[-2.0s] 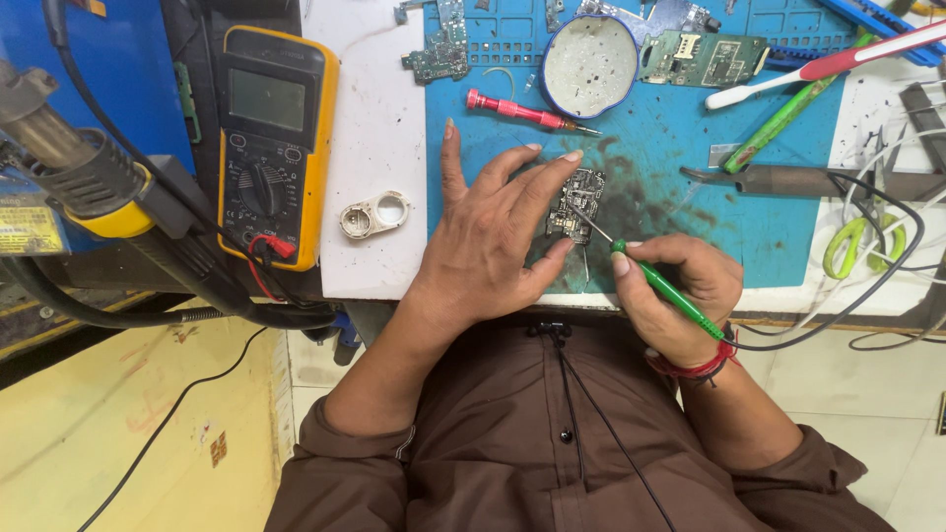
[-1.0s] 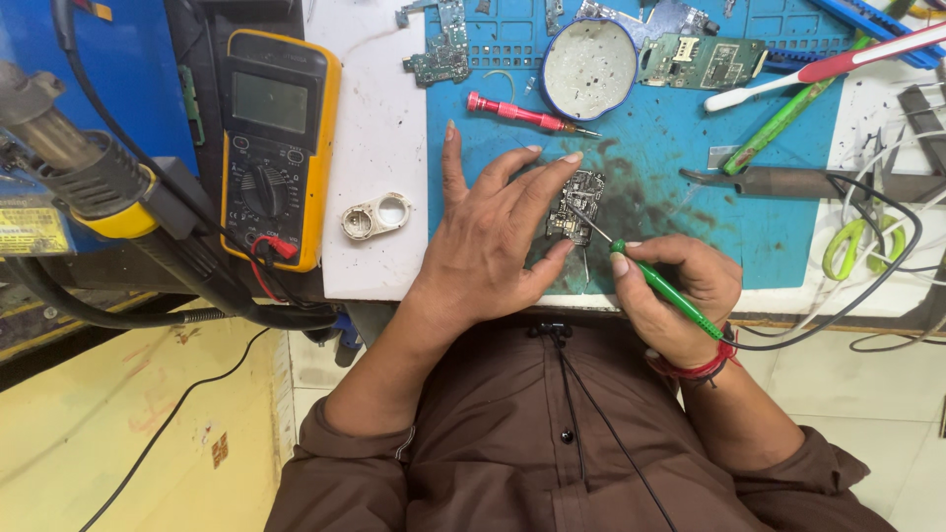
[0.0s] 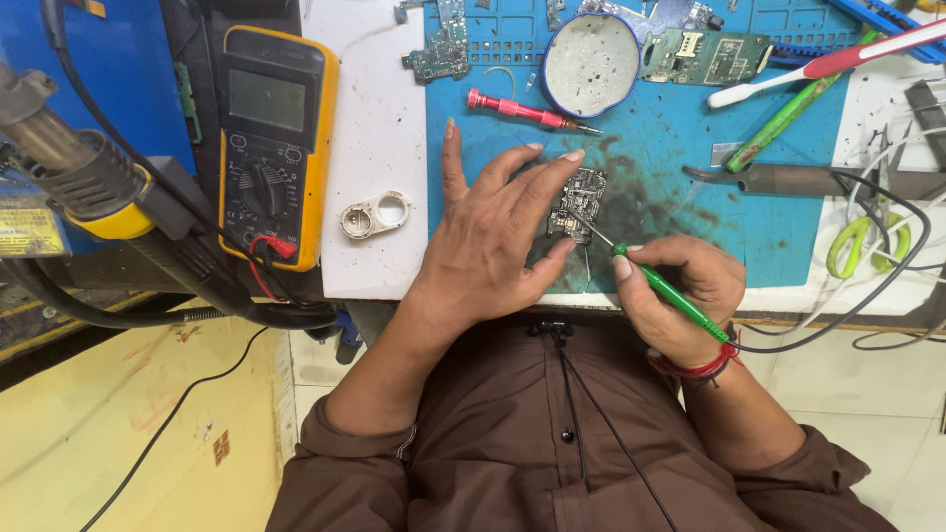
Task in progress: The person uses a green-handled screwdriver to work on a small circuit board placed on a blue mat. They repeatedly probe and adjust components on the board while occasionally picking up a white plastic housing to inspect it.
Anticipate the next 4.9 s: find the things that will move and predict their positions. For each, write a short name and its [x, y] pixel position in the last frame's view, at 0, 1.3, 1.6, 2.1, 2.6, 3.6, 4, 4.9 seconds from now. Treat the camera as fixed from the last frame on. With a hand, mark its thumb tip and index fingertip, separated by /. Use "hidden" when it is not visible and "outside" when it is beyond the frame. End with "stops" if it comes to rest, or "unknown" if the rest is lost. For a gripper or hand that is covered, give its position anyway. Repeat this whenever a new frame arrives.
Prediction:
green-handled soldering probe: [658, 284] [658, 282] [658, 281] [675, 278] [677, 283] [676, 274] [667, 270] [666, 271]
left hand: [572, 245]/[573, 148] [573, 246]/[574, 148] [573, 247]/[574, 148] [569, 249]/[573, 152] [564, 244]/[551, 176] [554, 237]/[549, 175] stops
right hand: [625, 256]/[636, 253] [625, 254]/[636, 251] [626, 254]/[637, 251] [647, 255]/[660, 245] [650, 260]/[664, 249] [639, 247]/[656, 247] [631, 245]/[648, 243] [630, 244]/[645, 242]

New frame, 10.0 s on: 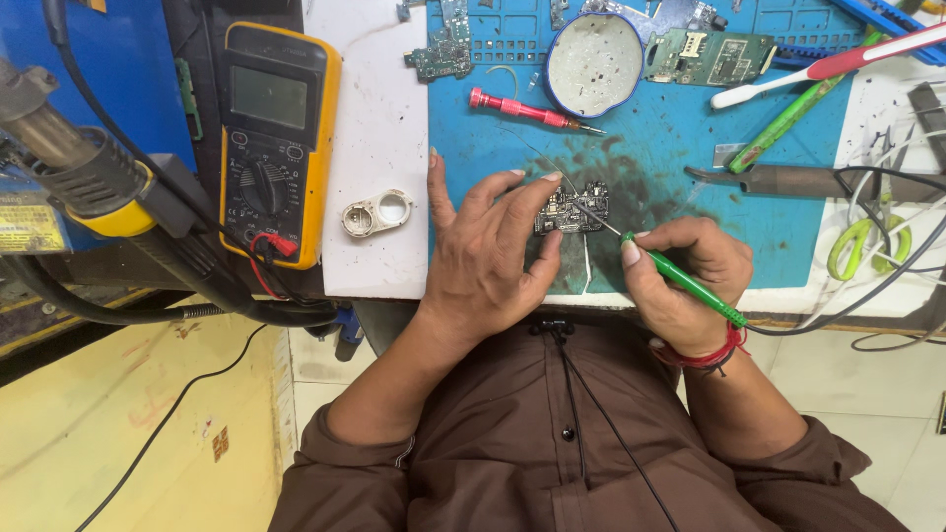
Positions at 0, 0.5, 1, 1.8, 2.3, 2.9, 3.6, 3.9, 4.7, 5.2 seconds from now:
right hand: [630, 243]/[645, 240] [629, 243]/[643, 240] [629, 244]/[643, 242] [647, 241]/[664, 235] [640, 246]/[657, 239] [640, 251]/[657, 242] [630, 247]/[646, 241] stops

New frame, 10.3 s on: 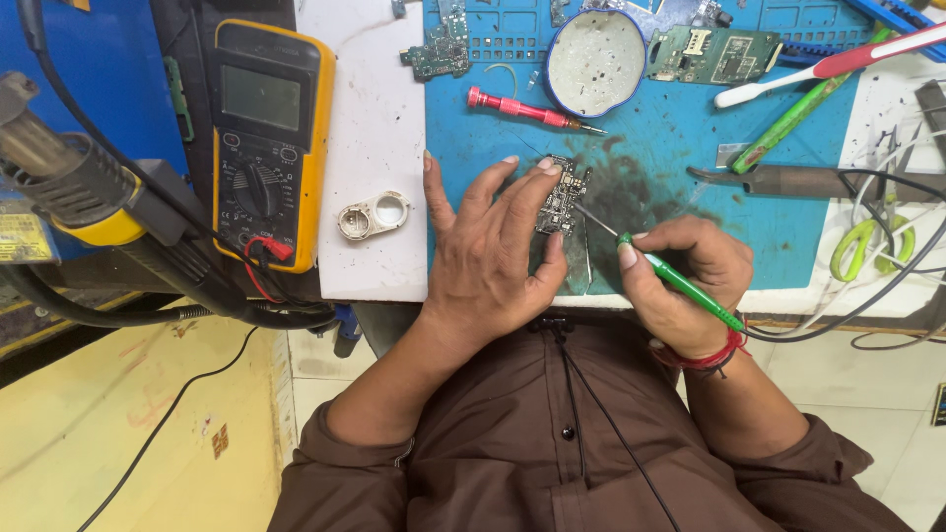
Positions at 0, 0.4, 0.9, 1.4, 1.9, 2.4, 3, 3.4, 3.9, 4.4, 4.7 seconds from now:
green-handled soldering probe: [664, 272] [664, 272] [664, 272] [664, 272] [672, 262] [686, 265] [677, 298] [729, 285] [672, 253] [678, 260] [677, 261]
white plastic magnifier loupe: [372, 216] [372, 216] [372, 216] [372, 216] [372, 216] [372, 216] [372, 216] [375, 223] [550, 228] [562, 218] [563, 217]
right hand: [629, 245]/[643, 242] [630, 247]/[644, 244] [630, 246]/[643, 243] [629, 243]/[644, 241] [639, 237]/[656, 230] [658, 238]/[672, 232] [653, 280]/[667, 273] [690, 257]/[704, 247] [639, 232]/[654, 220] [640, 233]/[655, 231] [635, 233]/[653, 233]

